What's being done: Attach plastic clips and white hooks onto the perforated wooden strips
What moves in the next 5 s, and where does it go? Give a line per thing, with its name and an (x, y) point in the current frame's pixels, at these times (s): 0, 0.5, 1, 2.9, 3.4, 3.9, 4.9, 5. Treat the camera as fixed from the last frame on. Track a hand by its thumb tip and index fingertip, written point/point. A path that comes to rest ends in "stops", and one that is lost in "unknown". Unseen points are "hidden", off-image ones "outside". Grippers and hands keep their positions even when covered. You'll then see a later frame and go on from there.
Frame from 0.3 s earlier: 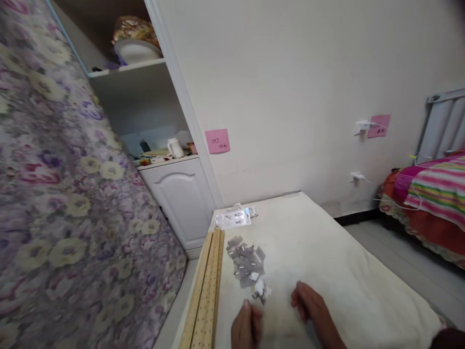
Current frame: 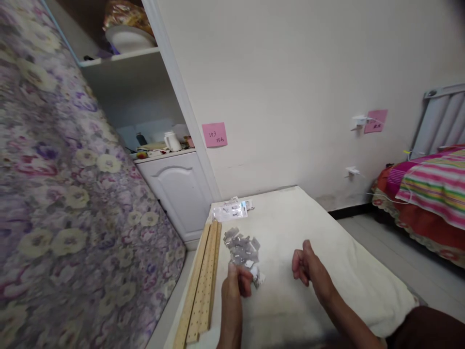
perforated wooden strip: (209, 276) (209, 276) (209, 276) hidden (239, 298) (288, 304) (274, 290) (273, 290)
left hand: (231, 264)/(252, 279) (221, 250)/(243, 270) (223, 249)/(242, 268) unknown
right hand: (305, 243)/(295, 272) (302, 231)/(293, 265) (300, 232)/(293, 264) (235, 327)/(232, 318) (284, 334)/(270, 316) (344, 322)/(329, 310) (321, 290)/(310, 282) (321, 289)/(307, 275)

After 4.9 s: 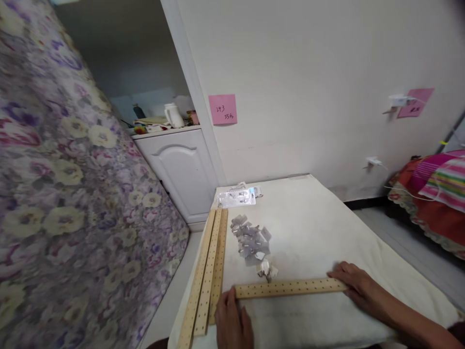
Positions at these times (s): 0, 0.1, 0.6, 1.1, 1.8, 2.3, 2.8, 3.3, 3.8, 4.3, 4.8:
perforated wooden strip: (291, 288) (290, 288) (305, 292) stops
small white hook: hidden hidden (270, 264) (273, 265) (267, 268) (247, 303) (237, 292) stops
left hand: (239, 309)/(232, 288) (239, 309)/(232, 288) (238, 313)/(233, 292) (238, 314)/(235, 294) (256, 308)/(256, 300) (251, 321)/(252, 322) (237, 311)/(236, 304) (235, 310)/(238, 304) (236, 309)/(235, 297) stops
right hand: (343, 290)/(328, 280) (343, 289)/(326, 272) (272, 266)/(273, 264) (276, 261)/(279, 266) (272, 265)/(275, 271) (252, 297)/(249, 297) (242, 286)/(239, 287) stops

